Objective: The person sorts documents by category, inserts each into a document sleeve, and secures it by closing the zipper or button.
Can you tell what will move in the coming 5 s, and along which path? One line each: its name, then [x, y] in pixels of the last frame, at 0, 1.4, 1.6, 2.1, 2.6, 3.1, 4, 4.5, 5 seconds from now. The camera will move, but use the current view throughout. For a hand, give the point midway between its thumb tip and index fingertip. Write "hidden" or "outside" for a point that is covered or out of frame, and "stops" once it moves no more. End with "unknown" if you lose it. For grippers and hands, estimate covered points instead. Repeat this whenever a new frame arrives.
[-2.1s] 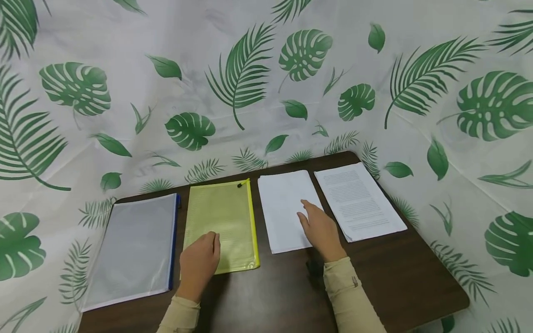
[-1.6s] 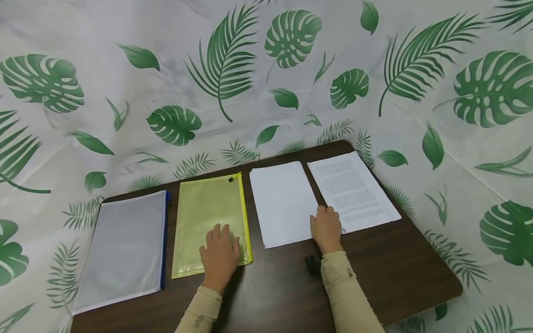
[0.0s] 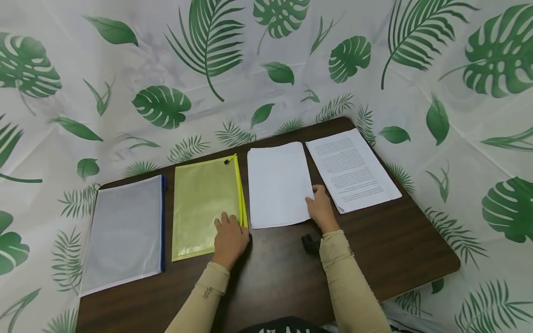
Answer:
stack of blank white paper: [280, 185] [269, 189] [269, 189] [262, 192] [262, 189] [261, 194] [256, 194] stops
right hand: [313, 192] [299, 200] [299, 200] [294, 199] [291, 198] [291, 199] [289, 199] stops

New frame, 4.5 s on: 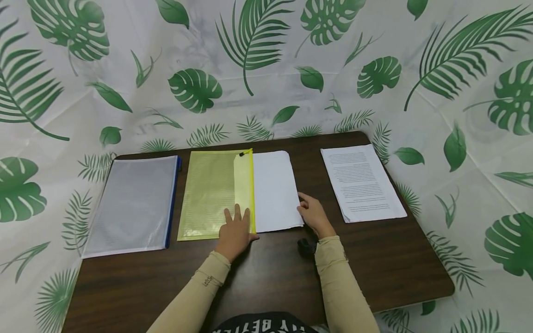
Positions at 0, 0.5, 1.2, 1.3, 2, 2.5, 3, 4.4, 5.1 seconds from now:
right hand: [300, 200] [298, 199] [295, 199] [294, 199] [294, 202] [293, 202] [288, 201] stops

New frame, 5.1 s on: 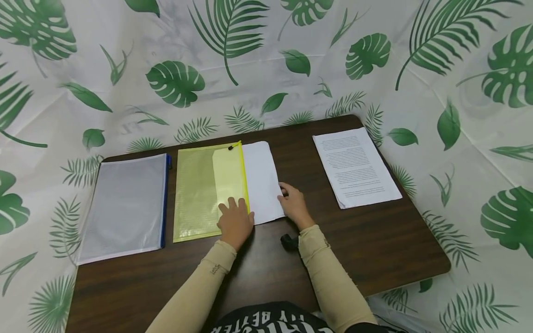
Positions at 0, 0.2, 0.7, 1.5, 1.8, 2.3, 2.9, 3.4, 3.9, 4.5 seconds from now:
stack of blank white paper: [251, 182] [251, 182] [250, 181] [245, 181] [246, 183] [244, 183] [240, 183] [236, 184] stops
right hand: [281, 189] [281, 189] [280, 188] [275, 190] [275, 189] [272, 190] [269, 188] stops

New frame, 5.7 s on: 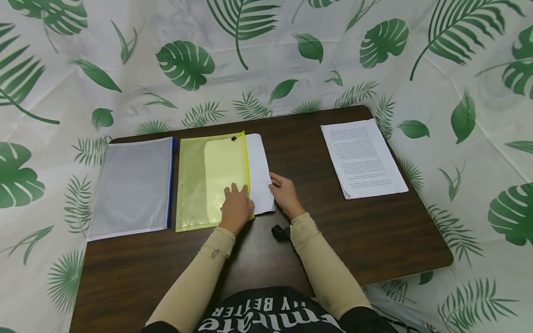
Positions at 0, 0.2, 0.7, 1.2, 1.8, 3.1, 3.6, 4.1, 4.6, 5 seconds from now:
stack of blank white paper: [239, 175] [236, 175] [236, 177] [236, 178] [234, 179] [232, 178] [232, 179] [228, 180] stops
right hand: [271, 178] [268, 180] [269, 177] [270, 180] [268, 180] [265, 181] [265, 182] [262, 183] stops

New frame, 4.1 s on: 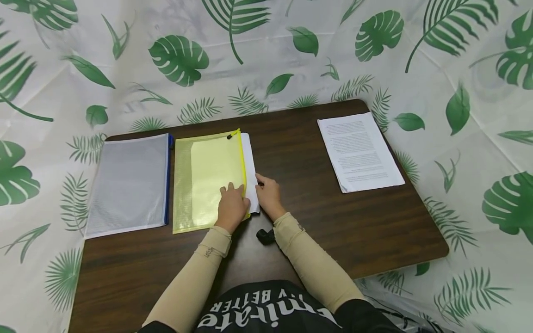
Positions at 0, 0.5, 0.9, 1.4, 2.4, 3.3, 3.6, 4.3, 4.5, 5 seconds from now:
stack of blank white paper: [225, 176] [224, 176] [224, 175] [223, 176] [220, 178] [217, 179] stops
left hand: [247, 191] [247, 192] [246, 192] [245, 192] [244, 200] stops
right hand: [259, 178] [258, 180] [257, 180] [257, 180] [253, 182] [250, 183] stops

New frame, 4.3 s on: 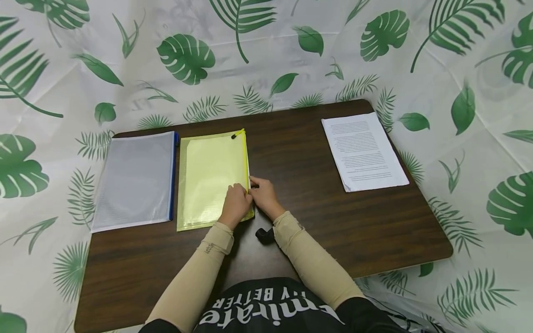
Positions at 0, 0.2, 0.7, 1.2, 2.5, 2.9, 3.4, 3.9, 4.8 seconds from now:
right hand: [251, 183] [251, 182] [252, 184] [251, 185] [253, 180] [251, 171] [246, 165] [244, 156] [243, 146]

